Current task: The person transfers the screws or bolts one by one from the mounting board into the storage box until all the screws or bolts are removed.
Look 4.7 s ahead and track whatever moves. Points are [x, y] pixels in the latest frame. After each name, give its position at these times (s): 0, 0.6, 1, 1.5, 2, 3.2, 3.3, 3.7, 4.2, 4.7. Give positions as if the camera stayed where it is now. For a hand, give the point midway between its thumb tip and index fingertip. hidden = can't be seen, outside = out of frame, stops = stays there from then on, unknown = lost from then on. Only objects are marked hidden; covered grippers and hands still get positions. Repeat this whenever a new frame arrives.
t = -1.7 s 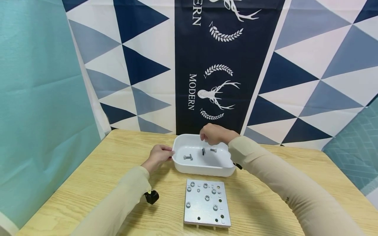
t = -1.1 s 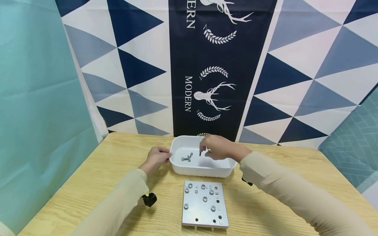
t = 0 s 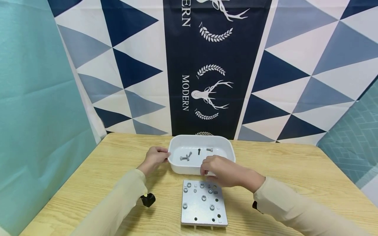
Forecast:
right hand: [210, 178] [211, 187] [211, 194] [209, 200] stops

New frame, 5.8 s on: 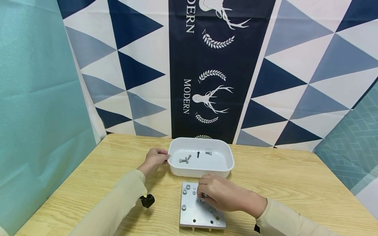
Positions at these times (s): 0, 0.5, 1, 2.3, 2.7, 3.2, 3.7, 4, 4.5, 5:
large silver bolt: [203, 197] [203, 195] [206, 190] [202, 177] [200, 172] [201, 165] [201, 157] [201, 153] [202, 147] [202, 145]
right hand: [206, 199] [207, 197] [210, 193] [206, 176] [204, 171] [206, 164] [206, 156] [206, 152] [207, 146] [207, 143]

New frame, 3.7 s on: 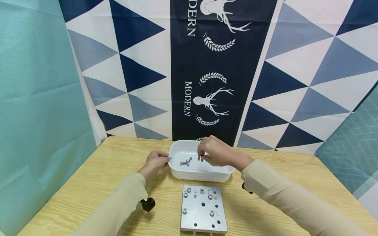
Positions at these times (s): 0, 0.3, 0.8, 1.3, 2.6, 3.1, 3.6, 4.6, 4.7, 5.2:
large silver bolt: [202, 159] [202, 155] [203, 149] [203, 147] [190, 153] stops
right hand: [207, 158] [207, 154] [208, 148] [208, 145] [207, 158] [210, 175] [207, 187] stops

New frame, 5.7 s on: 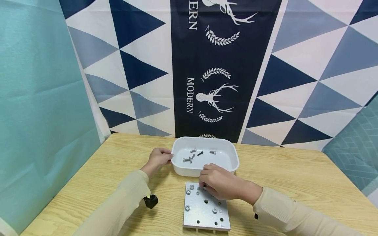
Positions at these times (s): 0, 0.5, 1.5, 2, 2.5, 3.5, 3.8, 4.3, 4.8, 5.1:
medium silver bolt: [205, 186] [205, 185] [207, 185] [208, 180] [210, 175] [209, 158] [209, 155] [205, 148] [203, 152] [208, 155]
right hand: [208, 187] [209, 185] [212, 183] [213, 178] [214, 174] [213, 156] [213, 152] [211, 146] [210, 144] [210, 149]

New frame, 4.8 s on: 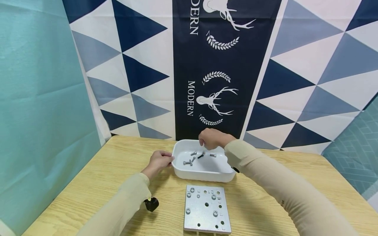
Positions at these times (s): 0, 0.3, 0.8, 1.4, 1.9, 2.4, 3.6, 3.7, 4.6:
right hand: [210, 146] [210, 151] [209, 162] [205, 182] [204, 196] [203, 198] [201, 196] stops

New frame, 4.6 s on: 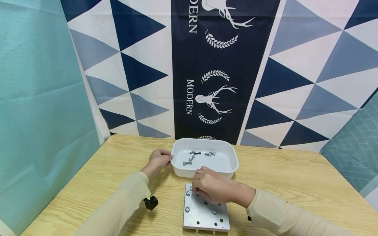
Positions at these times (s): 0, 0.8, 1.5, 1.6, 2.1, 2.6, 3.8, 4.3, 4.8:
small silver screw: [197, 191] [198, 188] [202, 182] [203, 180] [207, 169] [212, 159] [206, 158] [199, 168] hidden
right hand: [202, 192] [203, 188] [207, 181] [208, 180] [212, 168] [218, 158] [212, 144] [210, 156] [204, 171]

